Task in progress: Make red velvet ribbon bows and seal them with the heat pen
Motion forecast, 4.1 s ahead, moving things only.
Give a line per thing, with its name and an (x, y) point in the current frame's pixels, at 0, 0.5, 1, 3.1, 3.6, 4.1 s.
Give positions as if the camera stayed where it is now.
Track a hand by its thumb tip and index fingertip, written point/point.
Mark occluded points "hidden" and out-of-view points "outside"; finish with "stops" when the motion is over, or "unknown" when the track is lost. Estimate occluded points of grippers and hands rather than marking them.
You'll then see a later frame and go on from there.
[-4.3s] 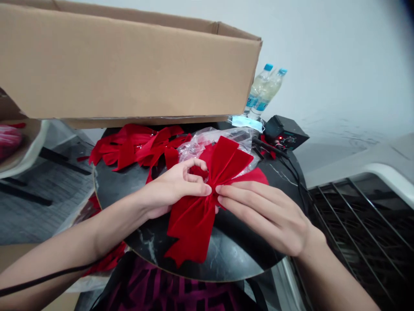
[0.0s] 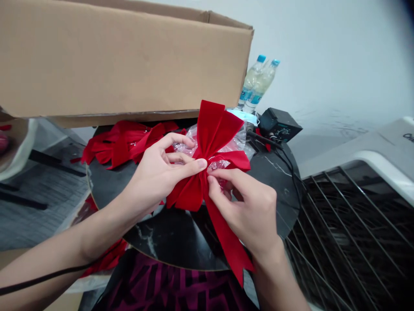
red velvet bow: (206, 164) (208, 151) (206, 143) (205, 157) stops
black heat pen: (262, 139) (262, 139) (264, 138) (246, 162) (242, 157) (238, 150)
left hand: (205, 167)/(195, 147) (209, 152)/(201, 149) (204, 143)/(201, 138) (206, 162)/(211, 154) (204, 162)/(209, 154) (201, 161)/(208, 153)
right hand: (211, 179)/(205, 177) (241, 181)/(237, 191) (249, 137)/(258, 132) (235, 172)/(244, 182) unknown

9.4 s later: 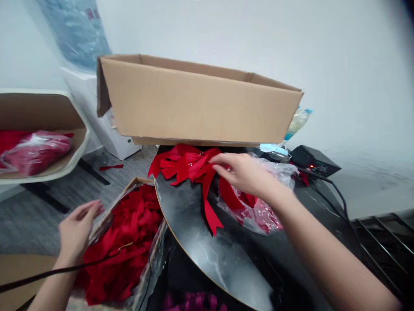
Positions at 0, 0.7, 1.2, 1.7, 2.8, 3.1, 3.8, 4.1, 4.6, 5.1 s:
red velvet bow: (210, 170) (215, 174) (214, 175) (221, 167) (221, 167) (221, 167) (218, 178) (219, 177) (220, 169) (219, 181)
loose red velvet ribbon tail: hidden hidden (200, 165) (210, 125) (217, 163) (210, 169) (206, 175) (207, 175) (187, 177) (133, 165)
red velvet bow: (180, 162) (186, 171) (183, 178) (186, 174) stops
left hand: (109, 195)/(111, 194) (178, 184)/(176, 178) (174, 174)/(176, 181) (194, 137)/(199, 140) (214, 148)/(217, 167) (217, 176)/(219, 175) (215, 174)/(211, 175) (217, 172)/(214, 164) (203, 156)/(198, 168) (138, 151)/(129, 163)
right hand: (215, 171)/(208, 167) (211, 164)/(205, 157) (208, 159)/(206, 160) (232, 132)/(230, 136) (230, 158)/(224, 157) (220, 169)/(215, 168) (221, 174)/(210, 169) (223, 171)/(216, 172) (232, 156)/(229, 163) (224, 180)/(213, 172)

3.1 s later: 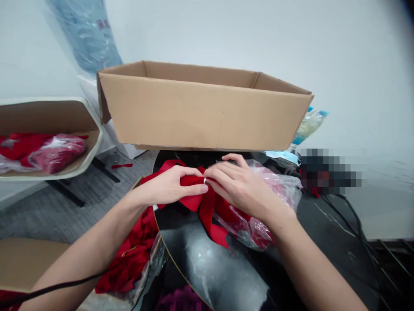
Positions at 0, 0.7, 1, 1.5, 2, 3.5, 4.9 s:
red velvet bow: (208, 199) (208, 192) (209, 191) (210, 182) (215, 190) (217, 186) (205, 186)
loose red velvet ribbon tail: (193, 187) (188, 193) (189, 193) (174, 191) (129, 173) (85, 194) outside
left hand: (207, 190)/(211, 187) (204, 188)/(202, 188) (205, 187)/(204, 176) (193, 168)/(188, 180) (131, 162)/(122, 173) (85, 190)/(79, 200) unknown
right hand: (209, 183)/(206, 180) (211, 188)/(200, 182) (212, 185)/(206, 185) (221, 171)/(221, 176) (220, 189)/(210, 180) (225, 179)/(219, 182) (197, 179)/(192, 176)

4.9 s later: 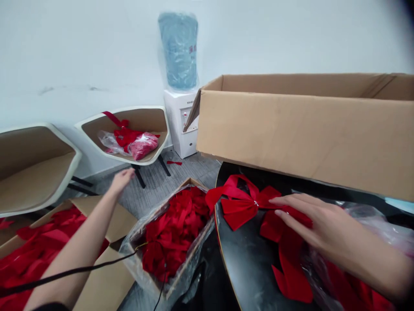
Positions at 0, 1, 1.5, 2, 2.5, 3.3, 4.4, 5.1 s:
red velvet bow: (288, 225) (350, 226) (355, 282) outside outside outside outside outside
small red velvet strip: hidden hidden (411, 282) outside outside outside outside outside
right hand: (282, 214)/(269, 206) (402, 228)/(374, 208) outside outside/(391, 273) outside outside outside outside

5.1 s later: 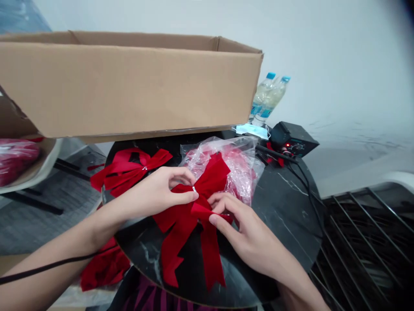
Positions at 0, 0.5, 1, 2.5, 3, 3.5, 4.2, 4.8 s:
red velvet bow: (194, 192) (208, 206) (217, 191) (223, 197) (225, 198) (228, 203) (232, 206) (220, 226)
small red velvet strip: (207, 213) (241, 216) (220, 192) (224, 196) (227, 197) (230, 205) (232, 207) (220, 225)
left hand: (201, 195)/(196, 191) (217, 222)/(210, 202) (221, 182)/(212, 189) (224, 187)/(218, 191) (224, 194)/(220, 184) (229, 203)/(220, 191) (224, 211)/(218, 187) (224, 230)/(217, 219)
right hand: (211, 213)/(215, 223) (250, 214)/(250, 218) (229, 207)/(224, 205) (228, 200)/(230, 203) (231, 205)/(234, 210) (233, 213)/(238, 217) (237, 217)/(239, 219) (239, 257)/(225, 253)

